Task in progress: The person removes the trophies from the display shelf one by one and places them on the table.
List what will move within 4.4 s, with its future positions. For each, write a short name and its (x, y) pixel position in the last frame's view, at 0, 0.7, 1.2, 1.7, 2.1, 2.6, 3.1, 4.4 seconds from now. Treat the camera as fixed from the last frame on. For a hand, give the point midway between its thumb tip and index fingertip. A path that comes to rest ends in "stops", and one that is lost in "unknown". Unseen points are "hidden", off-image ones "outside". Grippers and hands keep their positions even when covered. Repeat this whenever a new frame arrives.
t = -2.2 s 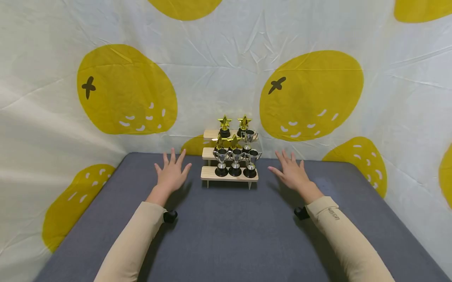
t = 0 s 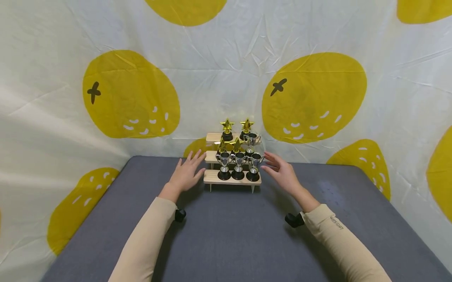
small silver cup trophy: (254, 168) (254, 168) (253, 167) (254, 168) (256, 168) (252, 175) (244, 181) (226, 193)
right hand: (268, 160) (264, 158) (262, 159) (262, 159) (264, 159) (261, 167) (252, 175) (232, 185)

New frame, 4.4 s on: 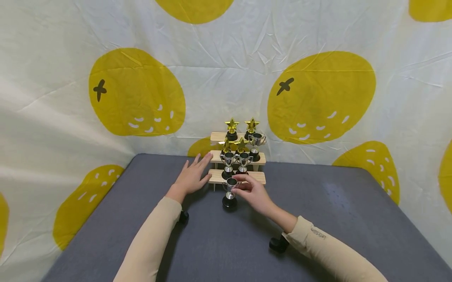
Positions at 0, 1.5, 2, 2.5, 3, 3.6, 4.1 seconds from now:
small silver cup trophy: (230, 193) (215, 199) stops
right hand: (236, 185) (220, 192) (219, 193) (218, 193) (219, 193) (230, 193) (242, 181)

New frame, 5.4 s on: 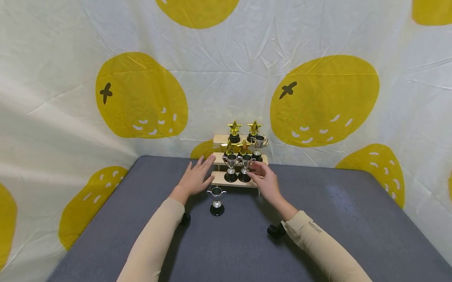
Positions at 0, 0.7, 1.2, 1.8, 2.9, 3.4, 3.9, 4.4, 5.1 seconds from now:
small silver cup trophy: (245, 168) (245, 168) (245, 169) (246, 169) (252, 174) (249, 178) (246, 184) (240, 192) (237, 199)
right hand: (254, 168) (251, 168) (250, 170) (251, 171) (257, 177) (255, 181) (251, 188) (246, 196) (243, 201)

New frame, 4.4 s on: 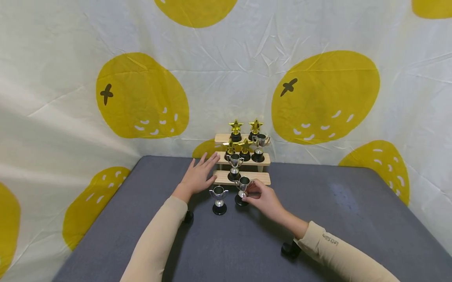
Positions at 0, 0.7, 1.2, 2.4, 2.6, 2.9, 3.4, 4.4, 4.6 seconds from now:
small silver cup trophy: (242, 191) (239, 197) (239, 201) stops
right hand: (248, 195) (245, 199) (245, 202) (244, 202) (243, 203) (244, 203) (251, 199) (257, 176) (254, 172)

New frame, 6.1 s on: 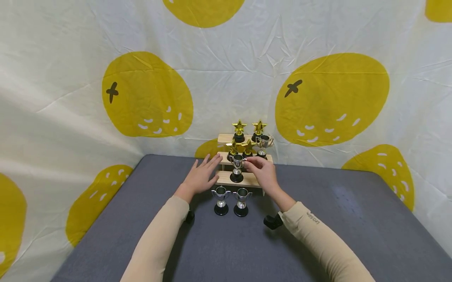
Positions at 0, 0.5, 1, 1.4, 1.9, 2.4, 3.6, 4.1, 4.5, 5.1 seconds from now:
small silver cup trophy: (237, 168) (241, 170) (245, 171) (250, 173) (259, 179) (263, 186) (263, 203) stops
right hand: (248, 162) (253, 161) (257, 164) (263, 166) (273, 172) (277, 178) (277, 196) (277, 196) (278, 195) (285, 188)

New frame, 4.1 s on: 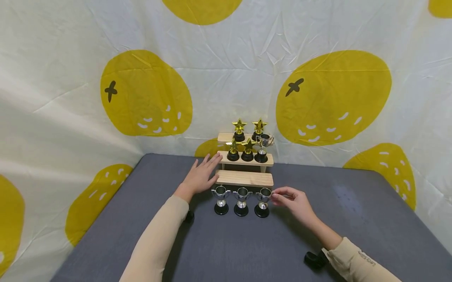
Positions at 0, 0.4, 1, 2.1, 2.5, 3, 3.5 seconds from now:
right hand: (277, 196) (278, 195) (285, 188) (287, 159) (284, 147) (280, 139) (276, 137)

